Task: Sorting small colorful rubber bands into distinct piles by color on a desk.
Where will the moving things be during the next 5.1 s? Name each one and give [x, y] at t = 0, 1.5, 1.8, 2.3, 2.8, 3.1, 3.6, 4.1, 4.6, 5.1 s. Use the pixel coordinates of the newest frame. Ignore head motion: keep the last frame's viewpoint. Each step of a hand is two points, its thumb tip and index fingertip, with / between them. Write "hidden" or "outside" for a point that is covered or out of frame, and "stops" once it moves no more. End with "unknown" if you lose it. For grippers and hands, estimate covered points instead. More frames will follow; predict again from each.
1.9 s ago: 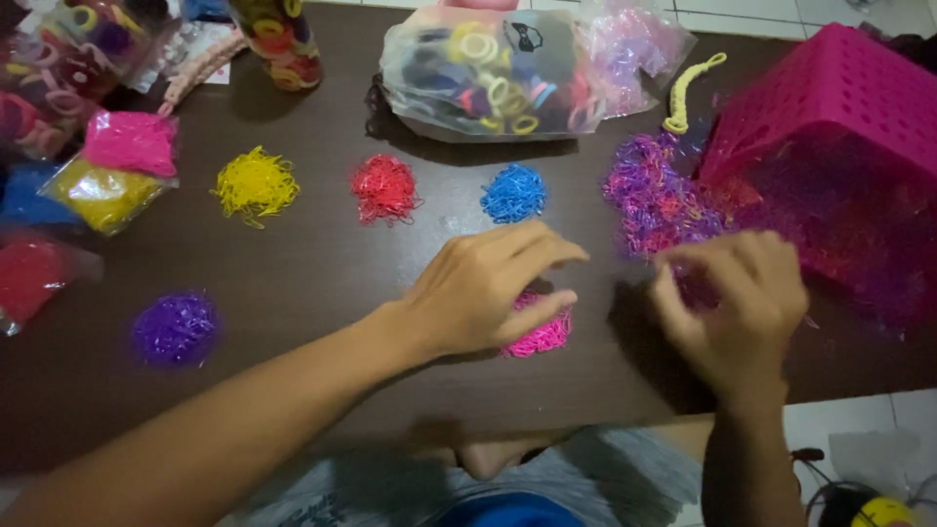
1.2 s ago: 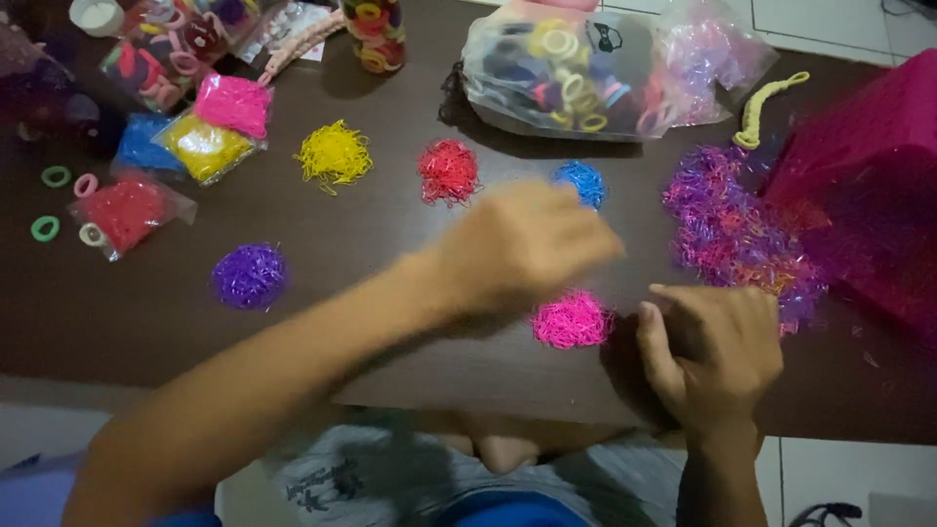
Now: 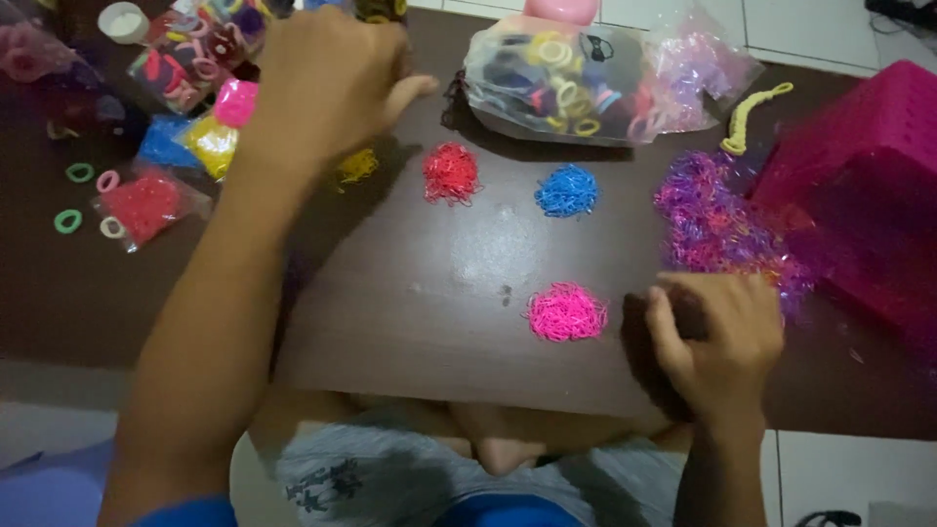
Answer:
small red rubber band: hidden hidden hidden hidden hidden hidden [674, 208] [615, 240] [520, 150] hidden
left hand: [427, 79]/[383, 63] [603, 345]/[610, 284] [603, 345]/[612, 283] [603, 345]/[610, 284] [603, 341]/[609, 282] [603, 344]/[611, 281] [609, 321]/[615, 273] [612, 245]/[605, 227] [513, 138]/[506, 123] [453, 142]/[443, 139]
right hand: [661, 293]/[666, 282] [702, 262]/[694, 234] [712, 220]/[707, 192] [708, 220]/[711, 212] [681, 212]/[693, 200] [677, 214]/[687, 203] [686, 216]/[688, 204] [627, 232]/[632, 243] [691, 187]/[687, 189] [707, 196]/[706, 193]

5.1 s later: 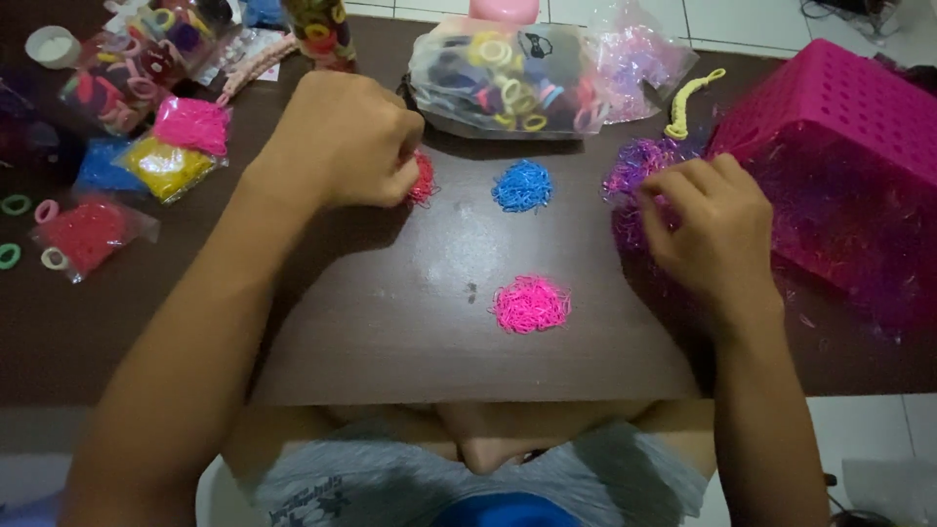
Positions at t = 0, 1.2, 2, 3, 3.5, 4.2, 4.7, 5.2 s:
left hand: [403, 152]/[393, 149] [525, 236]/[494, 226] stops
right hand: [651, 190]/[650, 187] [649, 175]/[660, 170] [652, 210]/[655, 197] [649, 175]/[657, 166] [638, 175]/[650, 169] [632, 198]/[632, 190] [654, 176]/[655, 159] [651, 159]/[657, 151]

